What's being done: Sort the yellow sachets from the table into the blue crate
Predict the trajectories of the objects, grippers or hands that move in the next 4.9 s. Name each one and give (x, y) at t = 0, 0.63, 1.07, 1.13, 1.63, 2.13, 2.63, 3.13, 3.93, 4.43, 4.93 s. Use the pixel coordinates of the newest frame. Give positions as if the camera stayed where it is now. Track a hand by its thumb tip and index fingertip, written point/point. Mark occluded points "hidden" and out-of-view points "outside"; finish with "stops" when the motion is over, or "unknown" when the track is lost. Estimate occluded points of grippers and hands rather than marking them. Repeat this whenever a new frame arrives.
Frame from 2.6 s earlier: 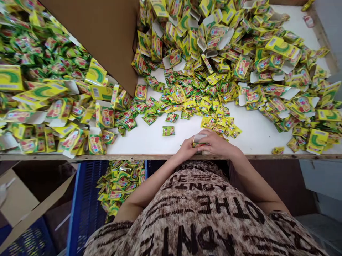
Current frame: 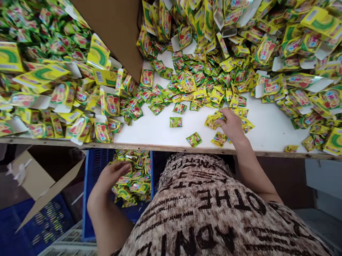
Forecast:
small yellow-green carton: (184, 38) (184, 38) (184, 38) (184, 38) (184, 33) (204, 132) (205, 139) (205, 138) (203, 139) (203, 141) (151, 169)
bunch of yellow and green sachets: (215, 119) (200, 134) (205, 129) (206, 128) (207, 124) (209, 117) (208, 131) hidden hidden hidden hidden
left hand: (137, 163)/(133, 163) (201, 140)/(199, 137) (202, 129)/(204, 127) (203, 122)/(205, 120) (185, 37)/(179, 35) (207, 130)/(202, 120) (212, 140)/(209, 136) (210, 140)/(207, 137) (204, 130)/(204, 126) (204, 141)/(205, 136) (156, 162)/(160, 157)
right hand: (217, 121)/(216, 114) (201, 136)/(202, 133) (204, 131)/(205, 129) (206, 127)/(206, 126) (207, 124)/(205, 122) (210, 120)/(209, 115) (210, 133)/(205, 130) (205, 143)/(204, 137) (207, 130)/(205, 129) (211, 138)/(207, 135) (209, 115)/(207, 113)

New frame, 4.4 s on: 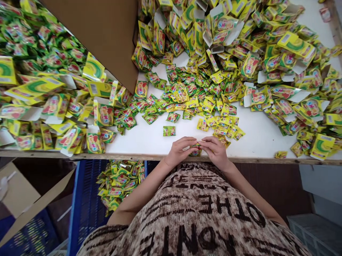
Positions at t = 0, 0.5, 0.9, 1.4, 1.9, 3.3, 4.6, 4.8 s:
small yellow-green carton: (196, 150) (142, 181) hidden hidden hidden hidden hidden hidden
small yellow-green carton: (259, 97) (259, 97) (259, 97) (259, 97) (259, 97) (202, 146) (202, 149) (201, 149)
bunch of green and yellow sachets: (169, 131) (169, 131) (166, 130) (181, 128) (246, 123) hidden hidden hidden
left hand: (196, 150)/(198, 144) (149, 172)/(154, 167) (137, 163)/(139, 164) (180, 134)/(177, 126) (247, 102)/(241, 103) (208, 150)/(206, 144) (201, 142)/(206, 144) (204, 145)/(205, 143)
right hand: (203, 147)/(199, 143) (202, 123)/(200, 121) (169, 133)/(167, 121) (179, 132)/(179, 124) (244, 120)/(242, 124) (209, 138)/(204, 139) (210, 142)/(207, 137) (205, 145)/(204, 140)

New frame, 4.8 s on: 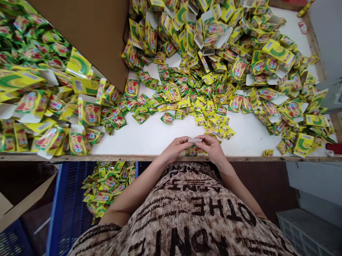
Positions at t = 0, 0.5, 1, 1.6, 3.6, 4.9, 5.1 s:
small yellow-green carton: (236, 102) (236, 102) (236, 102) (237, 101) (232, 103) (194, 133) (190, 138)
left hand: (195, 144)/(197, 142) (193, 140)/(192, 136) (194, 142)/(194, 140) (194, 147)/(195, 140) (165, 123)/(164, 121) (196, 138)/(195, 126) (197, 140)/(193, 136)
right hand: (196, 144)/(196, 140) (197, 138)/(194, 135) (196, 142)/(195, 140) (220, 110)/(228, 106) (224, 111)/(230, 110) (200, 131)/(200, 134) (197, 135)/(194, 132)

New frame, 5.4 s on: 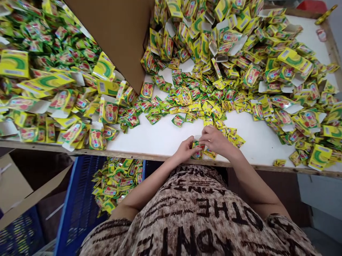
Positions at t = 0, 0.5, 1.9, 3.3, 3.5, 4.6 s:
small yellow-green carton: (258, 111) (258, 111) (258, 111) (258, 111) (258, 111) (247, 104)
bunch of green and yellow sachets: hidden hidden hidden (228, 125) (232, 123) (239, 122)
left hand: (203, 149)/(198, 145) (201, 145)/(202, 145) (201, 150)/(204, 145) (212, 125)/(212, 120) (225, 122)/(226, 120) (243, 101)/(242, 99)
right hand: (200, 141)/(200, 144) (205, 143)/(203, 141) (206, 149)/(203, 148) (225, 125)/(231, 128) (232, 121)/(235, 128) (238, 123)/(240, 124)

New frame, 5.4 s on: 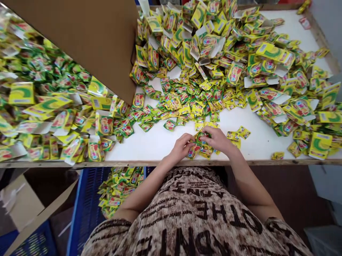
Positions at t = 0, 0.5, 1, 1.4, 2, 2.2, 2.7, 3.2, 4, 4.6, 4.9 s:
bunch of green and yellow sachets: (201, 137) (198, 137) (197, 138) (193, 141) (193, 141) hidden hidden hidden hidden hidden hidden
left hand: (194, 144)/(195, 143) (194, 144)/(193, 144) (193, 146)/(194, 146) (192, 147)/(190, 141) (196, 149)/(194, 144) (197, 150)/(195, 144) (196, 150)/(194, 145) (195, 150)/(193, 146) (189, 149)/(191, 142) (190, 143)/(189, 140) (190, 148)/(190, 146)
right hand: (201, 138)/(202, 137) (199, 132)/(201, 134) (196, 139)/(197, 135) (196, 141)/(191, 141) (196, 139)/(199, 140) (193, 144)/(194, 145) (193, 147)/(193, 143) (192, 147)/(191, 143) (191, 148)/(193, 145) (189, 142)/(190, 142) (191, 145)/(191, 145)

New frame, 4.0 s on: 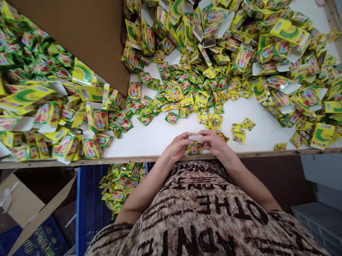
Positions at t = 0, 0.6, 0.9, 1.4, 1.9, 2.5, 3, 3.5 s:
small yellow-green carton: (194, 147) (194, 145) (195, 146) (196, 146) (194, 146) (167, 162) hidden hidden
bunch of yellow sachets: hidden hidden hidden (216, 128) (200, 122) (181, 115) (172, 120) (200, 137)
left hand: (195, 143)/(196, 135) (195, 136)/(194, 134) (196, 142)/(195, 139) (199, 146)/(203, 139) (198, 146)/(199, 133) (173, 158)/(176, 151) unknown
right hand: (197, 142)/(199, 139) (195, 136)/(196, 135) (197, 139)/(197, 139) (212, 129)/(213, 121) unknown

